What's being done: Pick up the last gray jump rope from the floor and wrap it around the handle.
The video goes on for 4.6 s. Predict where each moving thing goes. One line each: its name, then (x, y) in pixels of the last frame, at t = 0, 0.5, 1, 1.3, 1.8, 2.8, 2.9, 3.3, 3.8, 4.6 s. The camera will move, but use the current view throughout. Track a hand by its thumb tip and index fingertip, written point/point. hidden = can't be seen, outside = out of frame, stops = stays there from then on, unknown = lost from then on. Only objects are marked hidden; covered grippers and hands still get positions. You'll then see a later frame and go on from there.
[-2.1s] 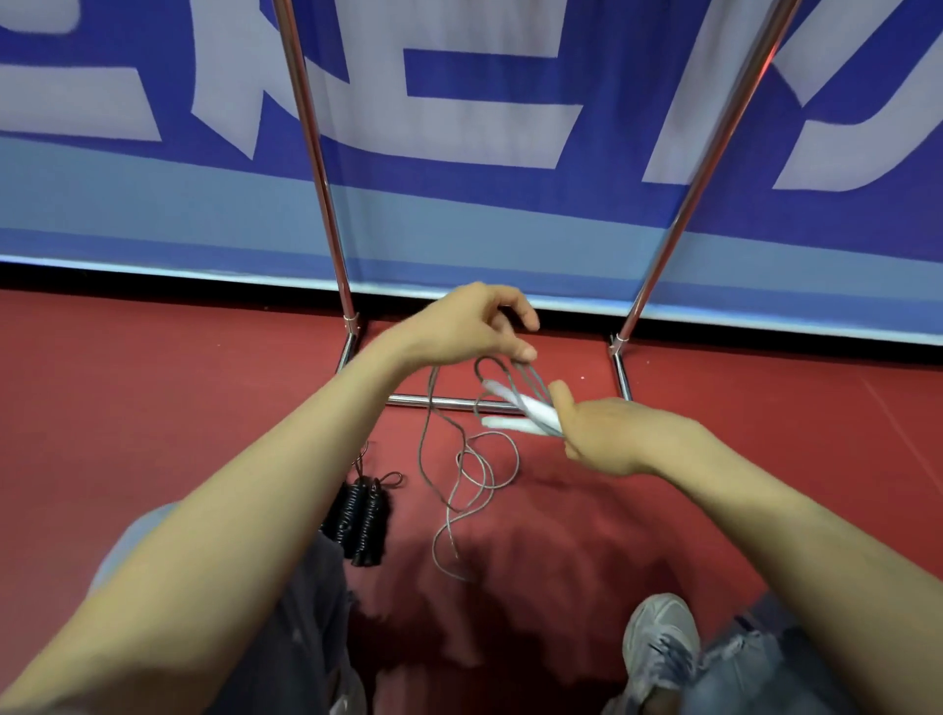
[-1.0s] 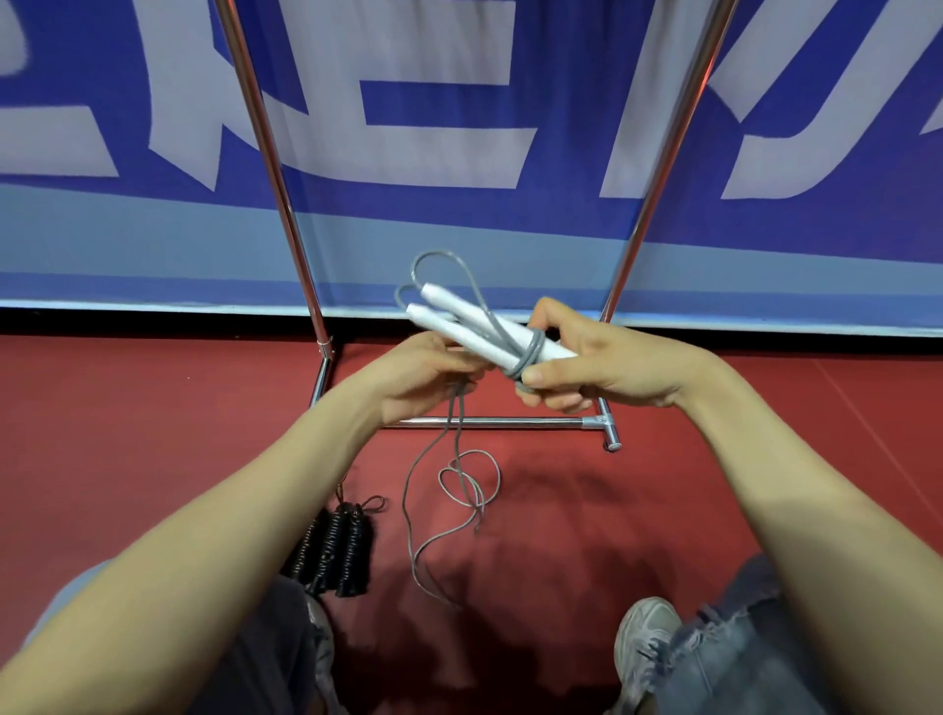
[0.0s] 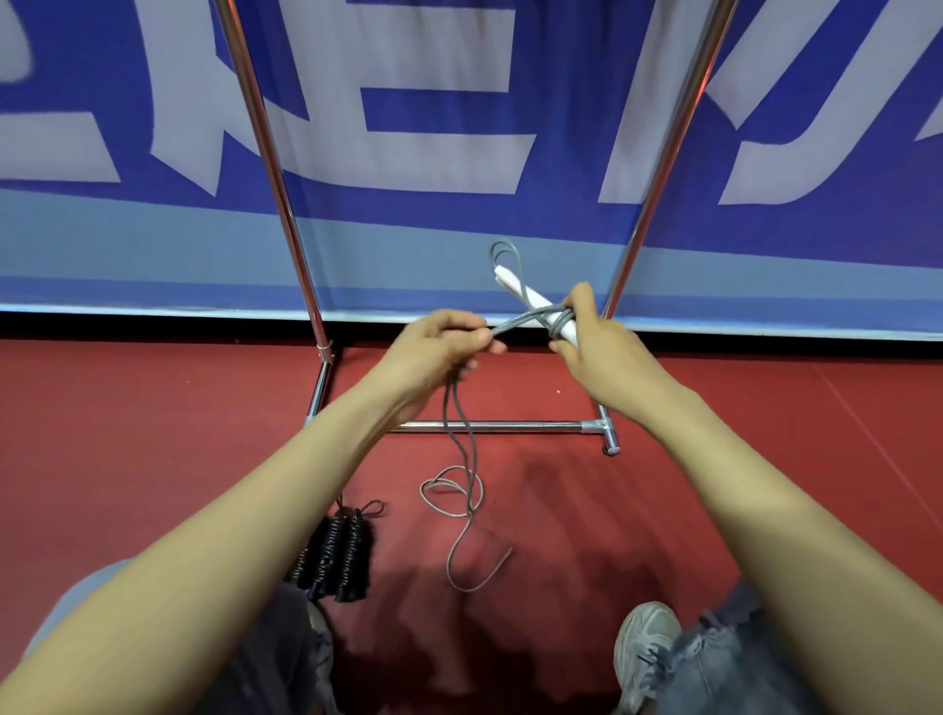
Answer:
gray jump rope with white handles: (547, 313) (544, 295) (528, 299) (530, 297) (531, 306) (489, 415) (499, 432) (537, 330) (545, 287) (494, 395)
left hand: (491, 332)/(486, 324) (496, 335)/(485, 326) (509, 344)/(489, 322) (510, 346)/(484, 277) (521, 357)/(506, 308) (473, 375)/(485, 338) (478, 388)/(494, 354) (514, 365)/(498, 325) (501, 343)/(477, 318) (476, 370)/(480, 324)
right hand: (551, 339)/(567, 318) (537, 333)/(552, 306) (540, 274)/(530, 303) (546, 277)/(550, 301) (539, 275)/(555, 308) (467, 436)/(471, 360) (477, 462)/(481, 387) (524, 355)/(545, 338) (519, 314)/(554, 235) (482, 397)/(482, 348)

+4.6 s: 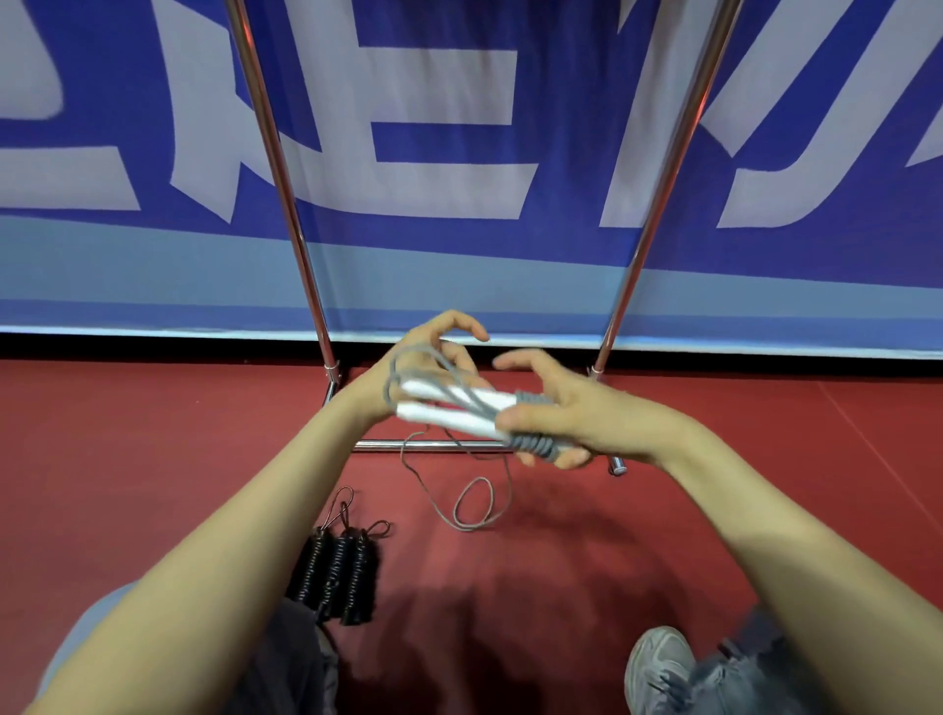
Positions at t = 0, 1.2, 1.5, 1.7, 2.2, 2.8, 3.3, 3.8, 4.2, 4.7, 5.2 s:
gray jump rope with white handles: (501, 416) (555, 312) (525, 362) (510, 446) (539, 357) (549, 323) (556, 317) (525, 393) (529, 446) (567, 336) (557, 331)
left hand: (483, 392)/(487, 346) (509, 354)/(507, 349) (497, 383)/(498, 349) (497, 423)/(506, 365) (511, 365)/(497, 319) (507, 337)/(502, 342) (503, 344)/(504, 321) (496, 391)/(501, 361) (513, 413)/(517, 383) (513, 345)/(513, 362) (514, 360)/(504, 341)
right hand: (490, 418)/(489, 370) (576, 277)/(557, 277) (533, 323)/(518, 319) (497, 433)/(507, 407) (526, 360)/(539, 348) (555, 312)/(558, 314) (569, 291)/(565, 308) (523, 375)/(512, 345) (506, 454)/(515, 412) (549, 339)/(551, 304) (550, 320)/(538, 303)

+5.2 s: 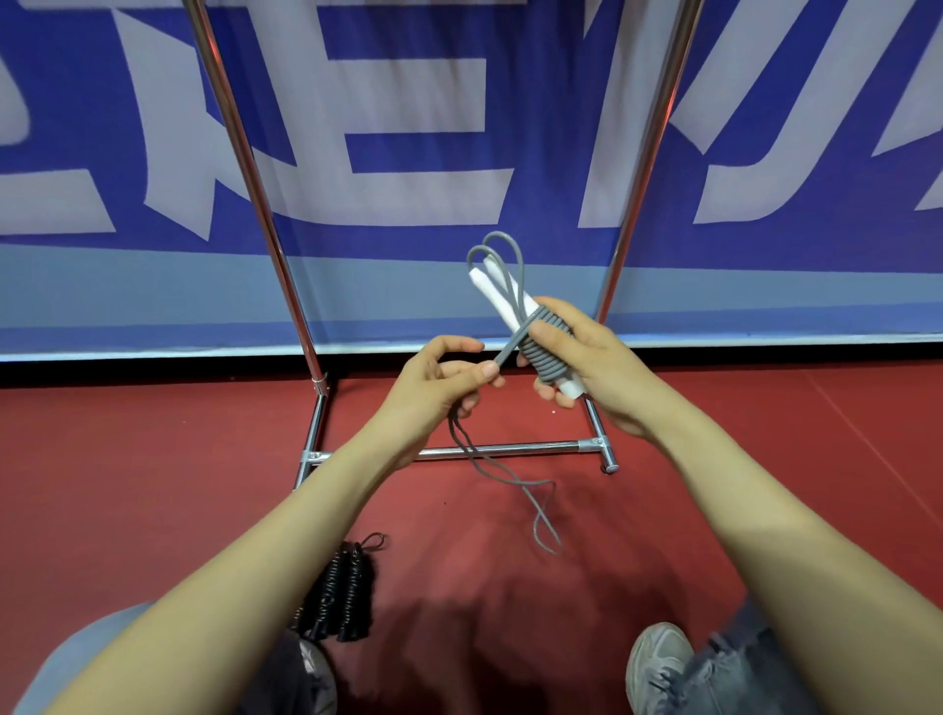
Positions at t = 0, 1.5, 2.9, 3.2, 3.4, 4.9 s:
gray jump rope with white handles: (535, 335) (550, 344) (527, 366) (501, 427) (509, 445) (543, 367)
left hand: (494, 366)/(483, 348) (469, 345)/(454, 334) (488, 392)/(465, 389) (448, 400)/(452, 358) (492, 425)/(484, 379) (480, 379)/(466, 368)
right hand: (526, 324)/(514, 308) (532, 350)/(553, 330) (506, 323)/(512, 334) (474, 426)/(465, 360) (476, 455)/(492, 414) (506, 353)/(517, 334)

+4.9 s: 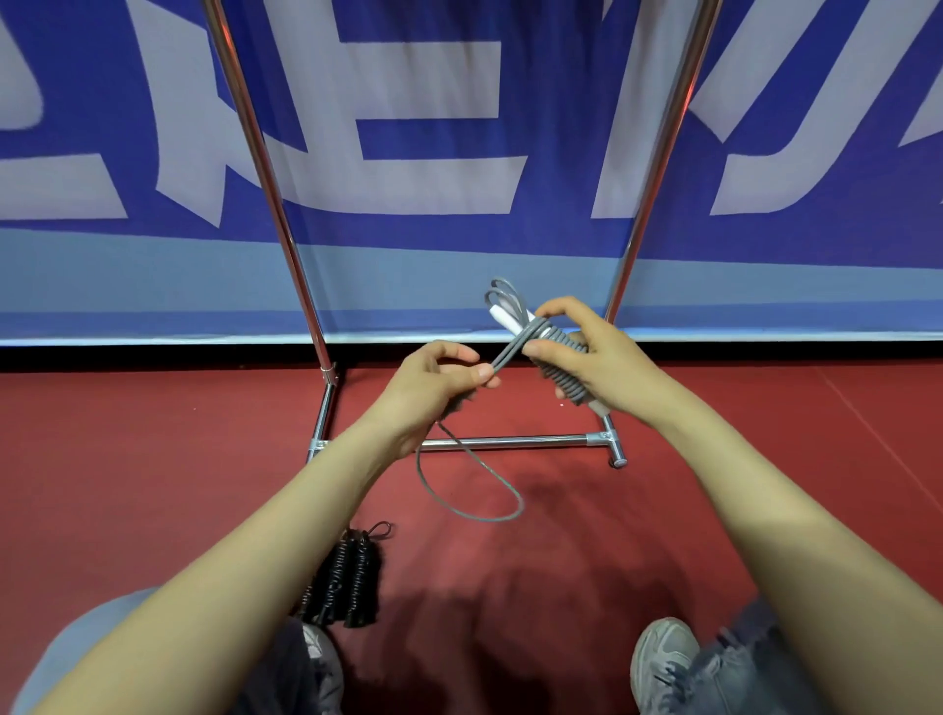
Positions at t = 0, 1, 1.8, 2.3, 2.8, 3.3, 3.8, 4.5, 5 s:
gray jump rope with white handles: (556, 358) (555, 364) (536, 446) (564, 347) (543, 413) (532, 441) (556, 365) (563, 396) (543, 446)
left hand: (492, 369)/(477, 358) (511, 384)/(492, 318) (500, 388)/(500, 343) (492, 359)/(484, 344) (477, 411)/(482, 382) (492, 404)/(498, 377) (507, 362)/(487, 325) (490, 387)/(486, 381) (493, 395)/(497, 374)
right hand: (519, 344)/(530, 324) (535, 320)/(535, 306) (488, 433)/(518, 400) (546, 324)/(538, 297) (511, 401)/(515, 390) (497, 439)/(490, 404) (530, 347)/(530, 325) (541, 367)/(517, 343) (503, 431)/(492, 386)

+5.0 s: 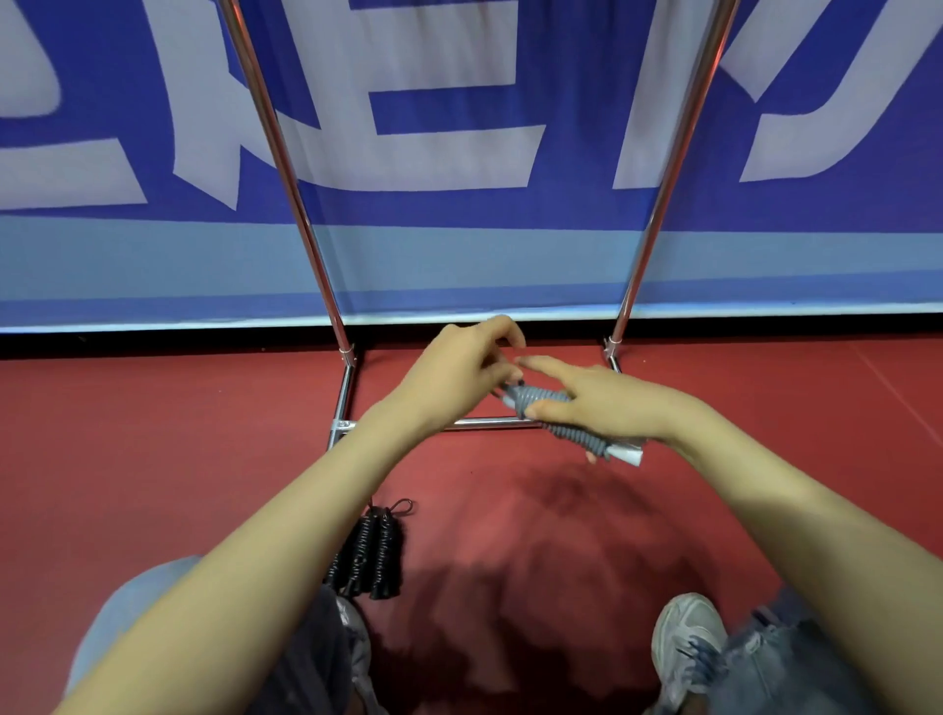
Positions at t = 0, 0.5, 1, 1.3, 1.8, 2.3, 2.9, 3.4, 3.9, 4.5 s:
gray jump rope with white handles: (566, 422) (554, 365) (554, 359) (552, 362) (540, 378) (539, 385) (538, 351) (526, 372) (515, 370) (511, 372)
left hand: (514, 370)/(518, 349) (521, 329)/(499, 306) (510, 314)/(501, 314) (511, 309)/(510, 282) (516, 328)/(503, 304) (513, 341)/(496, 307) (511, 309)/(498, 269) (523, 326)/(515, 278) (523, 335)/(511, 279) (532, 346)/(528, 276)
right hand: (525, 407)/(513, 362) (532, 328)/(524, 284) (535, 316)/(524, 273) (537, 318)/(530, 278) (520, 338)/(507, 305) (515, 343)/(503, 316) (528, 287)/(519, 264) (532, 310)/(536, 305) (554, 290)/(554, 275) (551, 306)/(558, 296)

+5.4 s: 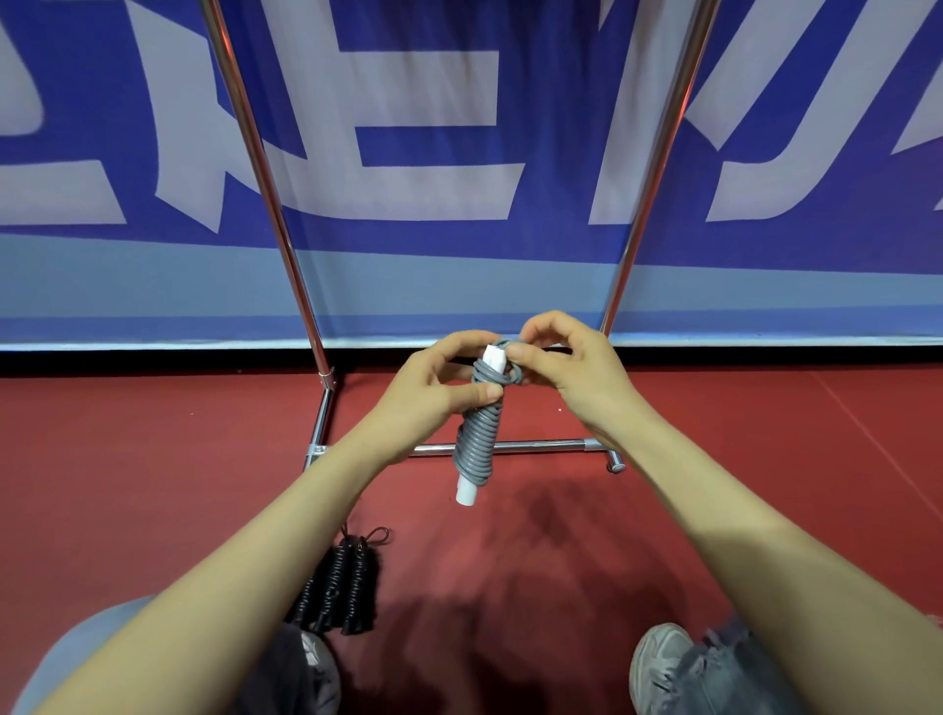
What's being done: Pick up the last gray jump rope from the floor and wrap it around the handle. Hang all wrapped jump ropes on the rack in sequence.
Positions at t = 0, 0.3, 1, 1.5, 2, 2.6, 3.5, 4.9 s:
gray jump rope with white handles: (479, 425) (487, 420) (470, 433) (487, 448) (491, 459) (483, 463) (475, 471) (419, 518)
wrapped black jump rope: (361, 591) (361, 591) (361, 591) (361, 591) (361, 591) (361, 591) (361, 591) (369, 560)
left hand: (500, 393)/(506, 342) (508, 394)/(500, 345) (483, 354)/(490, 366) (527, 386)/(496, 365) (538, 395)/(539, 371) (530, 405)/(527, 395) (494, 462)/(477, 412) (376, 542)/(375, 536)
right hand: (506, 352)/(519, 345) (514, 364)/(519, 341) (483, 391)/(489, 353) (499, 350)/(515, 349) (523, 336)/(536, 339) (533, 325)/(544, 327) (469, 415)/(471, 418) (414, 494)/(412, 491)

